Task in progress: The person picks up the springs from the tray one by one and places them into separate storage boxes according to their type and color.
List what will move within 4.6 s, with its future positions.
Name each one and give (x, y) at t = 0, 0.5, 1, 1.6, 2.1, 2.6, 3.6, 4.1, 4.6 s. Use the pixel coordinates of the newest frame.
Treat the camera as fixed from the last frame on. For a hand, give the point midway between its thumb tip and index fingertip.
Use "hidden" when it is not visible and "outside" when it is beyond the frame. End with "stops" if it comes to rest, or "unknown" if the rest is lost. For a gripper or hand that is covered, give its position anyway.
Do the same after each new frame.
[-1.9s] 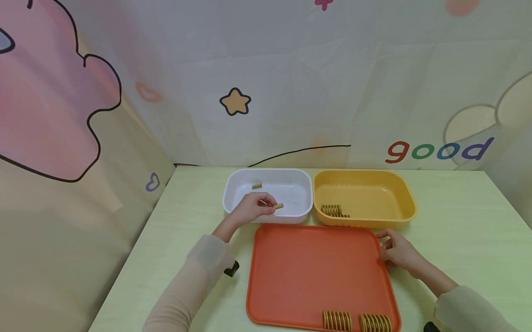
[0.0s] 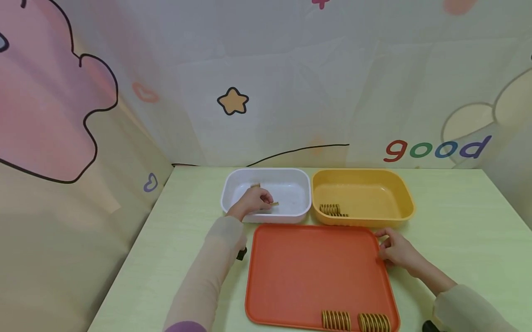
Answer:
left hand: (275, 203) (272, 201) (270, 204) (267, 199) (265, 197) (265, 195) (266, 200) (262, 206) (259, 214)

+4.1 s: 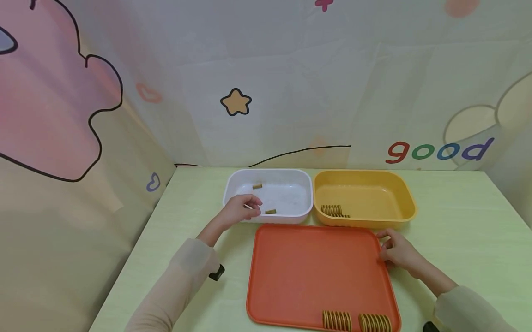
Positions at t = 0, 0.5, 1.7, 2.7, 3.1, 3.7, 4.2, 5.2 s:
left hand: (264, 206) (261, 214) (259, 233) stops

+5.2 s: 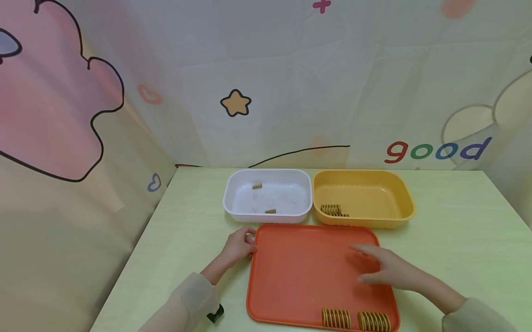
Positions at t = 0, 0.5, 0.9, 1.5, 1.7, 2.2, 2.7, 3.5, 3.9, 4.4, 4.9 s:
large yellow spring: (336, 318) (336, 318) (336, 318) (336, 318) (336, 318) (336, 318) (336, 318) (335, 308) (334, 302) (333, 293) (334, 279)
right hand: (349, 255) (340, 272) (336, 283) (333, 295) (333, 297) (336, 306) (338, 307) (337, 299) (335, 293) (334, 284) (335, 272)

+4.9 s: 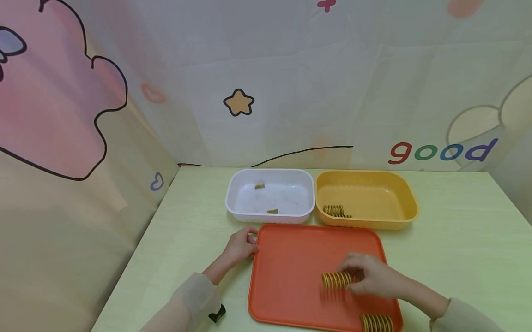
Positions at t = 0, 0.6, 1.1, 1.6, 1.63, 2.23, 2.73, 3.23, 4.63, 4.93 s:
large yellow spring: (337, 280) (338, 269) (340, 261) (342, 253) (342, 252) (344, 241) (347, 233) (349, 225) (355, 211) (355, 208)
right hand: (338, 273) (338, 263) (340, 256) (342, 248) (342, 248) (344, 238) (346, 231) (349, 224) (355, 209) (355, 206)

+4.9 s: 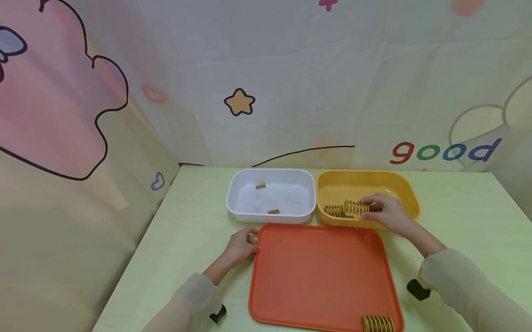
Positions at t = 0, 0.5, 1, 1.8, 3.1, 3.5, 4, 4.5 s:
large yellow spring: (357, 208) (358, 204) (358, 202) (358, 197) (356, 200) (355, 201) (354, 204) (354, 212)
right hand: (357, 207) (357, 203) (358, 201) (357, 195) (355, 197) (355, 198) (353, 200) (358, 199)

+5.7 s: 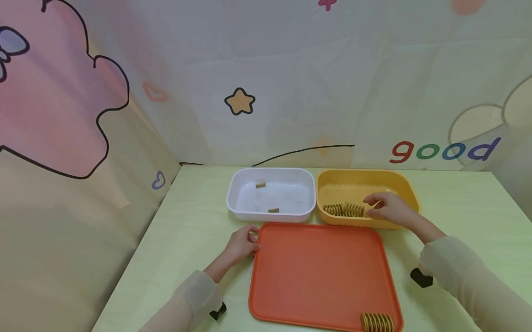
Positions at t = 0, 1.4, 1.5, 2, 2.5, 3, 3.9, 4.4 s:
right hand: (362, 205) (360, 217) (359, 218) (357, 227) (356, 234) (353, 245) (351, 258) (350, 267)

